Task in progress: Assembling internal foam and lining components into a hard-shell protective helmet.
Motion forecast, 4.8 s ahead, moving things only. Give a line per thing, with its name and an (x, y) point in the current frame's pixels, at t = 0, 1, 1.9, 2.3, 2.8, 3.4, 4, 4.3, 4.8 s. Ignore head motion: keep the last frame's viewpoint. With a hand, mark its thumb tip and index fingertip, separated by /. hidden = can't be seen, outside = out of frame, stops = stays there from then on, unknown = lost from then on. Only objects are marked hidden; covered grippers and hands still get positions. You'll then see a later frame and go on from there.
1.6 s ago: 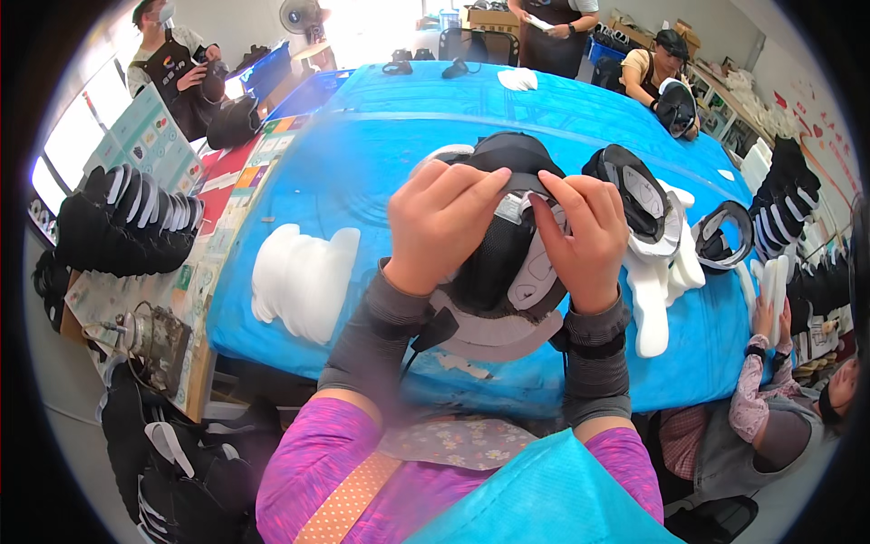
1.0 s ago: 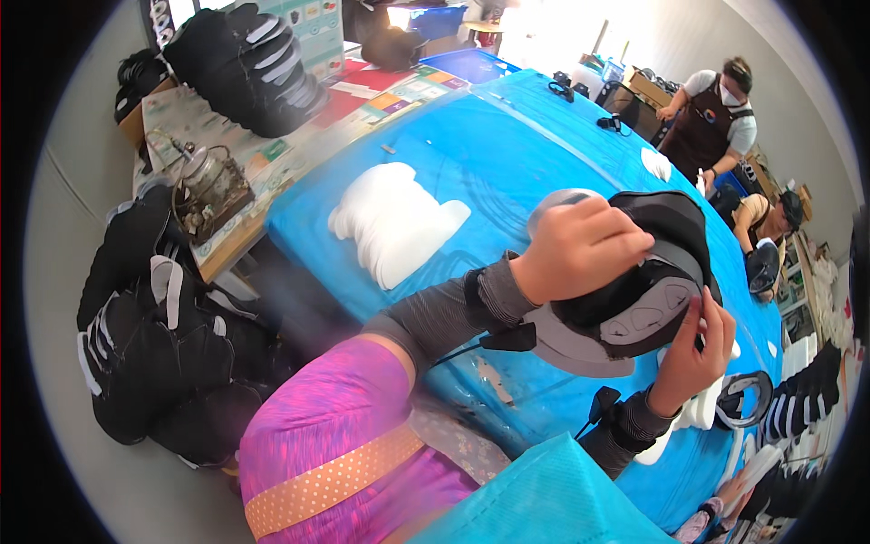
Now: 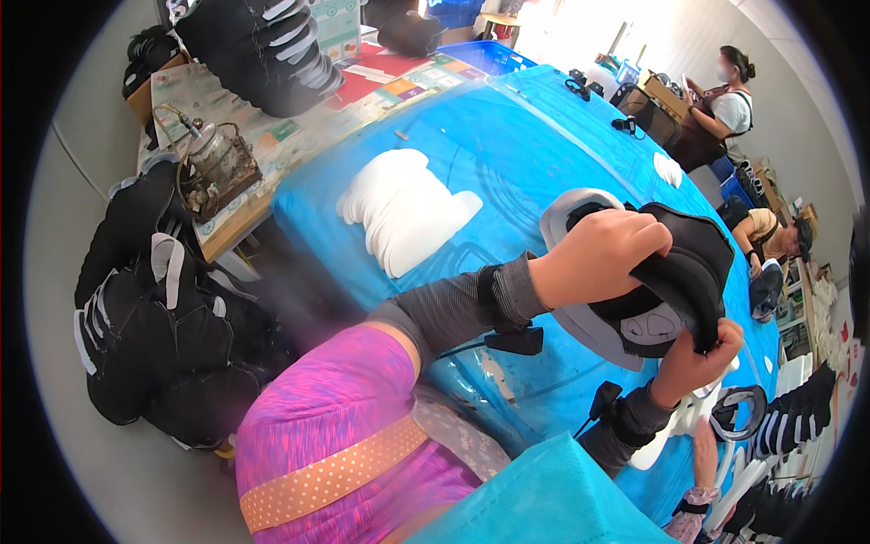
black shoe upper with grey toe: (655, 286) (665, 284) (644, 289) (628, 297) (614, 301) (431, 154) (305, 152) (326, 151) (335, 140)
left hand: (643, 276)/(658, 251) (646, 283)/(682, 242) (654, 269)/(668, 236) (650, 255)/(666, 233) (654, 262)/(664, 238) (369, 92)/(381, 56) (278, 189)/(260, 164) (323, 182)/(279, 148) (321, 129)/(281, 110)
right hand: (699, 319)/(710, 335) (647, 286)/(645, 311) (648, 291)/(655, 308) (647, 298)/(651, 313) (646, 300)/(650, 316) (576, 366)/(603, 313) (574, 349)/(596, 319) (580, 355)/(602, 324) (583, 352)/(601, 320)

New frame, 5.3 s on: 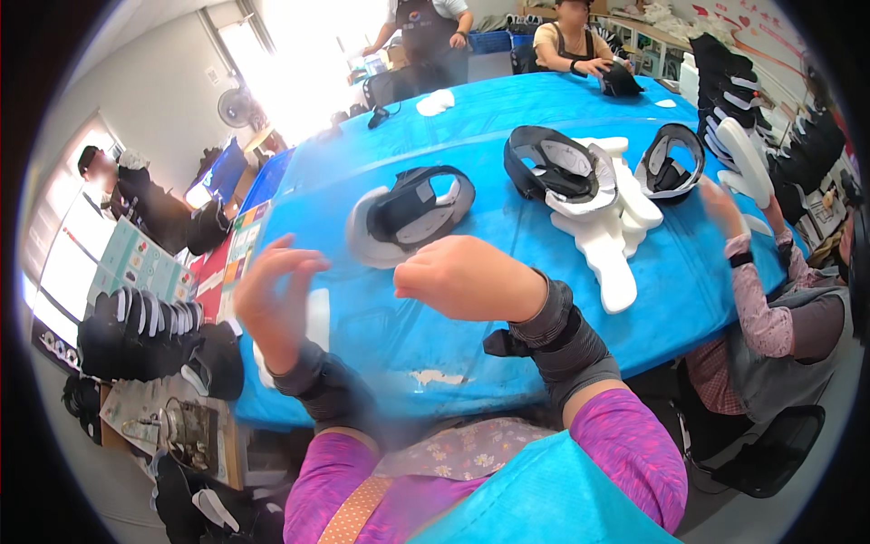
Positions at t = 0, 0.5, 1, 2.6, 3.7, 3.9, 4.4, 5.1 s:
long wavy white foam strip: hidden hidden (545, 126) (545, 126) (545, 126) (542, 127) (570, 77) (591, 199)
left hand: (306, 256)/(311, 255) (415, 287)/(422, 247) (417, 297)/(425, 254) (435, 331)/(442, 281) (369, 359)/(354, 293) (359, 369)/(347, 295) (357, 368)/(343, 298) (417, 310)/(423, 245)
right hand: (410, 296)/(414, 289) (408, 294)/(410, 284) (406, 301)/(411, 286) (425, 377)/(445, 344) (479, 164)/(477, 161) (547, 119)/(553, 104) (604, 112)/(605, 117) (661, 255)/(655, 249)

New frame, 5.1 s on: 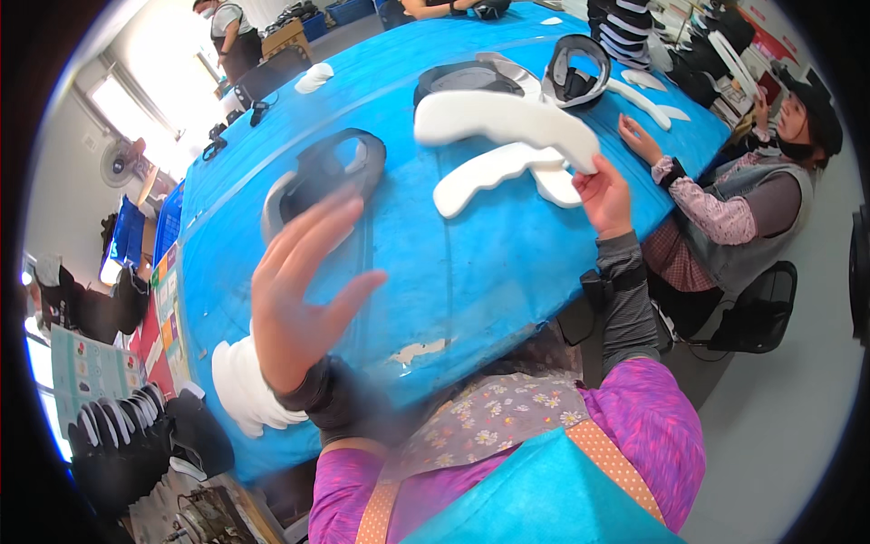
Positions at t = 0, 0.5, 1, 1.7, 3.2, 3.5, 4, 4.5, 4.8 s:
long wavy white foam strip: (508, 120) (467, 195) (464, 193) (621, 112) (600, 135) (597, 137) (613, 113) (558, 133) (562, 136)
left hand: (379, 290)/(364, 211) (414, 205)/(398, 173) (386, 172)/(372, 150) (370, 177)/(350, 150) (283, 198)/(286, 193) (301, 193)/(301, 188) (301, 195)/(299, 188) (319, 197)/(318, 190) (326, 198)/(321, 192)
right hand: (596, 156)/(588, 152) (589, 175)/(561, 168) (578, 183)/(563, 181) (641, 173)/(635, 170) (581, 180)/(602, 156) (591, 177)/(605, 157) (622, 167)/(627, 149) (582, 171)/(583, 163) (578, 175)/(581, 164)

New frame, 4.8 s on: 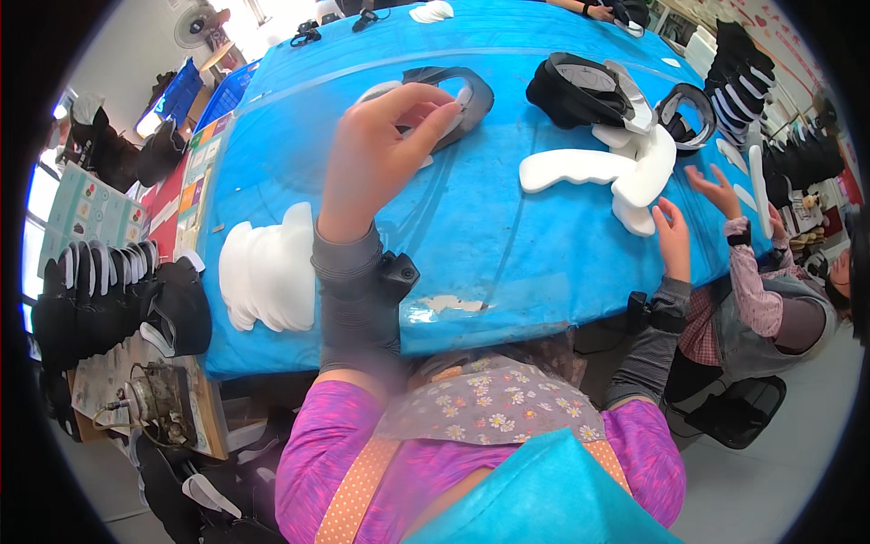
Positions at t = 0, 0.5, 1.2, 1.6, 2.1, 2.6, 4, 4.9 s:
black shoe upper with grey toe and lining: (438, 109) (438, 109) (438, 109) (438, 109) (438, 109) (420, 114) (485, 256) (488, 284)
black shoe upper with white toe lining: (587, 92) (587, 92) (579, 86) (577, 28) (549, 52) (552, 71) (558, 98) (558, 98)
left hand: (453, 113)/(446, 106) (438, 108)/(438, 98) (419, 103)/(416, 95) (416, 105)/(414, 92) (404, 101)/(401, 91) (374, 123)/(349, 102) (324, 272)/(289, 241) (284, 259)/(269, 259)
right hand: (653, 207)/(657, 198) (645, 209)/(642, 226) (612, 104)/(617, 104) (641, 59)/(649, 61) (573, 67)/(578, 71) (554, 106)/(564, 96) (578, 265)/(548, 243) (570, 286)/(557, 267)

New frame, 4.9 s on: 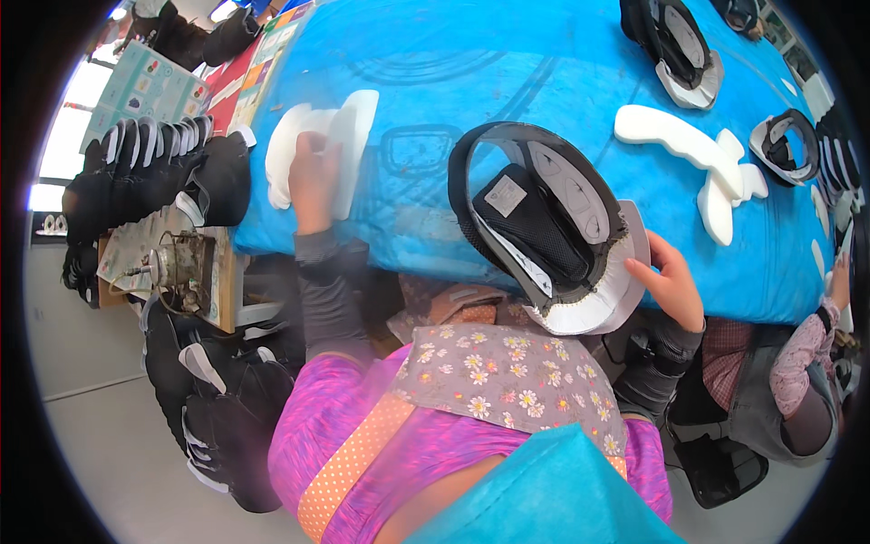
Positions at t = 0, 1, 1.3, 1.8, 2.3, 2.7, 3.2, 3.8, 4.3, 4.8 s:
black shoe upper with grey toe and lining: (546, 227) (549, 256) (549, 256) (549, 256) (549, 256) (533, 238) stops
thin white oval insert: (351, 152) (527, 116) (507, 129) (547, 141) (536, 164) (535, 190) (499, 170) (493, 169) (491, 169) (485, 165)
left hand: (339, 144)/(323, 141) (410, 113)/(495, 99) (396, 122)/(447, 51) (505, 160)/(586, 131) (521, 197)/(490, 90) (473, 164)/(487, 124) (473, 163)/(492, 129) unknown
right hand: (629, 264)/(623, 238) (612, 171)/(607, 170) (594, 168)/(590, 176) (547, 178)/(546, 164) (551, 206)/(556, 165) (542, 233)/(571, 194) (506, 227)/(553, 195) (498, 230)/(550, 202) (496, 231)/(548, 206) (493, 224)/(540, 192)

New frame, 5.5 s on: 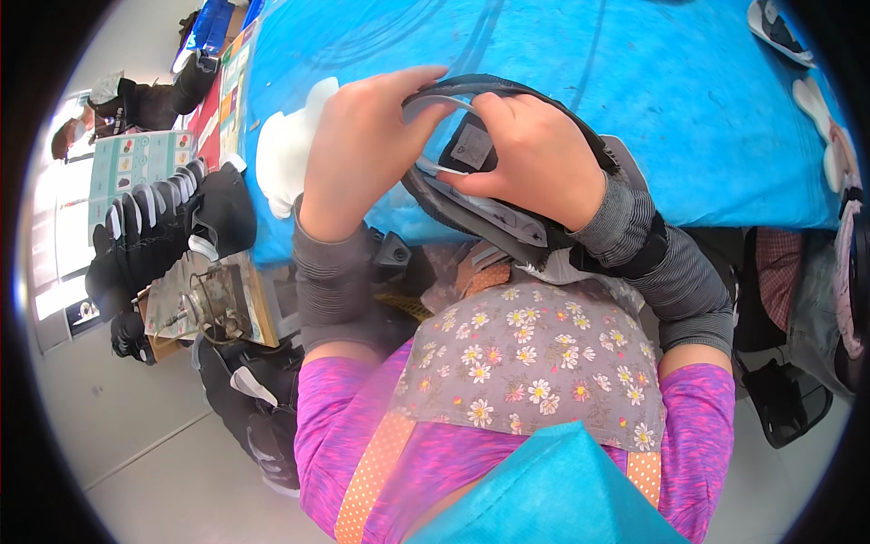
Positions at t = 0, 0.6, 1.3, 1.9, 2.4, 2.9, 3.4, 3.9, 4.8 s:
black shoe upper with grey toe and lining: (517, 180) (515, 177) (512, 184) (527, 152) (533, 149) (536, 143) (526, 157) (528, 163) (499, 165)
thin white oval insert: (432, 109) (454, 96) (467, 100) (451, 96) (454, 87) (459, 89) (470, 82) (469, 53) (451, 63)
left hand: (446, 105)/(441, 81) (448, 92)/(436, 89) (466, 95)/(450, 89) (444, 66)/(469, 64) (416, 69)/(468, 53) (417, 83)/(468, 59) (466, 119)/(459, 70) (438, 65)/(432, 43) (415, 68)/(414, 51)
right hand: (455, 176)/(486, 119) (453, 179)/(509, 123) (450, 187)/(495, 123) (463, 168)/(460, 150) (466, 171)/(448, 132) (485, 179)/(451, 136) (564, 103)/(538, 73) (538, 67)/(520, 36) (524, 67)/(497, 52)

